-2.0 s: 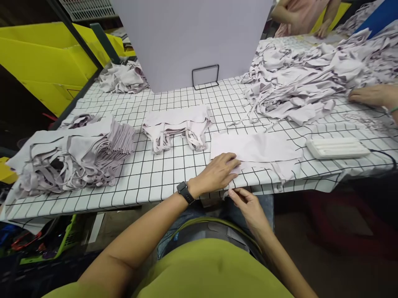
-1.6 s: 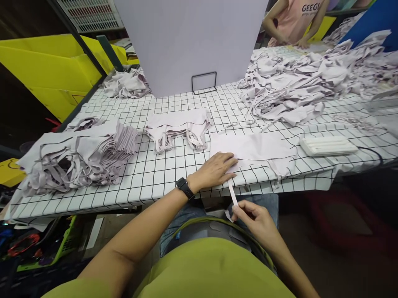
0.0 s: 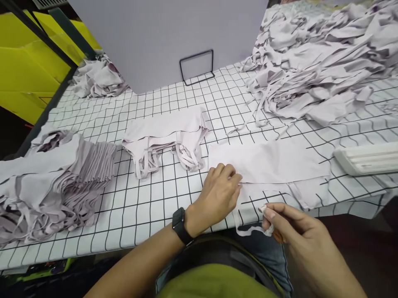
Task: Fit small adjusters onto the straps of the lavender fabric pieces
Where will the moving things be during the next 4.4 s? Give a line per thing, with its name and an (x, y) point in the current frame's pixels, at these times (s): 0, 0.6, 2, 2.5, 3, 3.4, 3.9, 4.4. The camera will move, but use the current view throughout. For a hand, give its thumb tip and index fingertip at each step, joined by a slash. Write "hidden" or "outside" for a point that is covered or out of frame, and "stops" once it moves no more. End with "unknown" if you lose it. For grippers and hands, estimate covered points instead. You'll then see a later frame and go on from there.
left hand: (240, 186)/(241, 183) (245, 175)/(246, 179) (241, 176)/(239, 187) (242, 175)/(238, 189) (242, 176)/(238, 189) (239, 177)/(236, 191) stops
right hand: (262, 209)/(260, 216) (248, 180)/(256, 196) (247, 178)/(260, 191) (246, 181)/(260, 193) (244, 179)/(255, 189) (246, 180)/(255, 188) (245, 179)/(254, 187) (247, 178)/(249, 187)

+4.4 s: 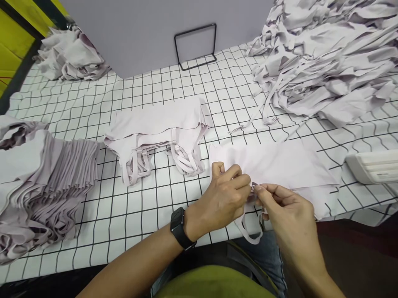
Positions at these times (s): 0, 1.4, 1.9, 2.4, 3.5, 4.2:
lavender fabric piece with straps: (274, 170) (274, 173) (274, 176) (273, 179) (277, 173) (267, 173)
left hand: (242, 187)/(240, 200) (244, 192)/(241, 200) (241, 190)/(238, 200) (219, 197)/(232, 195) (232, 199)/(246, 194) (212, 148)/(212, 149)
right hand: (253, 187)/(254, 196) (247, 188)/(252, 198) (250, 193)/(251, 202) (270, 221)/(264, 221) (289, 214)/(263, 200) (303, 149)/(308, 144)

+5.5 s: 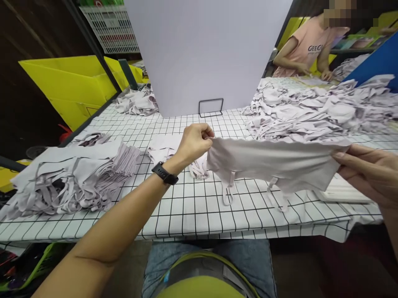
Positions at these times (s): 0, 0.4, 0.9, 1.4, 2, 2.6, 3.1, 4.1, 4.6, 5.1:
lavender fabric piece with straps: (272, 164) (277, 130) (273, 110) (234, 144) (184, 152) (185, 145) (177, 144) stops
lavender fabric piece with straps: hidden hidden hidden hidden hidden hidden hidden (345, 161) (243, 210) (254, 200)
left hand: (206, 143)/(214, 140) (200, 99)/(212, 95) (186, 76)/(194, 69) (105, 103)/(122, 99) (145, 140)/(151, 135) (154, 147)/(154, 149) (175, 157)/(176, 154) (270, 131)/(267, 130) (238, 188)/(228, 192) (251, 162)/(244, 171)
right hand: (327, 153)/(326, 152) (355, 113)/(357, 107) (349, 86)/(357, 82) (314, 126)/(299, 119) (205, 136)/(209, 142) (203, 137)/(209, 133) (258, 134)/(263, 132) outside/(388, 128) (267, 181)/(267, 188) (303, 135)/(301, 143)

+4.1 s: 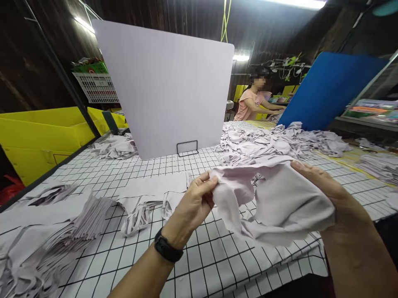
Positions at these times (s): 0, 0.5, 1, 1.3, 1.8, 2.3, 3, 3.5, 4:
lavender fabric piece with straps: (274, 200) (226, 258) (235, 243) (242, 217) (233, 220) (219, 233) (223, 228) (240, 210) (226, 225)
left hand: (224, 180)/(224, 176) (216, 232)/(208, 239) (222, 203)/(217, 213) (222, 192)/(222, 196) (213, 197)/(214, 200) (216, 197)/(214, 201) (218, 195)/(218, 197) (188, 199)/(194, 197) (194, 210)/(202, 208)
right hand: (285, 161)/(289, 174) (243, 217)/(245, 225) (261, 169)/(262, 176) (263, 147)/(263, 155) (268, 174)/(261, 180) (223, 211)/(228, 207) (234, 192)/(237, 192) (276, 192)/(280, 194) (232, 220)/(229, 210)

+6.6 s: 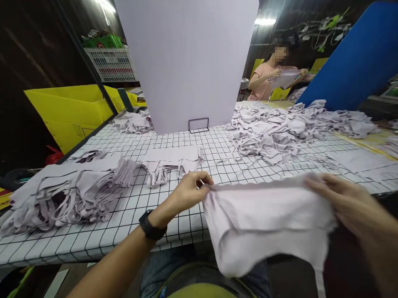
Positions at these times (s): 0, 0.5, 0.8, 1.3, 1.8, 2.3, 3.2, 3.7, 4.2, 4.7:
lavender fabric piece with straps: (267, 222) (240, 193) (239, 194) (241, 198) (230, 192) (230, 191) (231, 191) (231, 190) (234, 193) (238, 194)
left hand: (208, 188)/(214, 190) (207, 178)/(210, 179) (211, 172)/(211, 174) (245, 186)/(251, 186) (275, 214)/(275, 198) (273, 211)/(275, 198) (273, 211)/(275, 199) (272, 209)/(275, 198) (280, 211)/(283, 201) (307, 272)/(318, 278)
right hand: (299, 179)/(298, 184) (260, 170)/(260, 172) (260, 168)/(261, 170) (279, 211)/(277, 222) (282, 233)/(280, 246) outside (282, 236)/(274, 244) outside outside/(346, 296) (356, 270)/(300, 246)

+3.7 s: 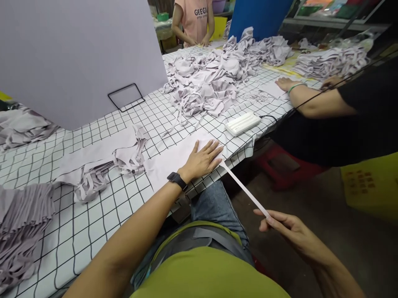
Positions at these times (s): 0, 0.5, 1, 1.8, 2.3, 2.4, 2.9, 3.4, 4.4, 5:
left hand: (221, 160)/(223, 148) (226, 159)/(228, 149) (247, 199)/(255, 198) (246, 180)/(242, 182) (234, 182)/(236, 187) (234, 185)/(235, 188) (229, 186)/(226, 187) (225, 182)/(227, 186) (200, 156)/(201, 160) (203, 156)/(201, 162)
right hand: (264, 216)/(259, 228) (300, 210)/(271, 200) (275, 180)/(241, 181) (242, 184)/(239, 181) (240, 186)/(238, 185) (240, 188)/(238, 187) (245, 191)/(243, 192) (229, 180)/(227, 179) (207, 152)/(210, 158) (203, 149)/(208, 154)

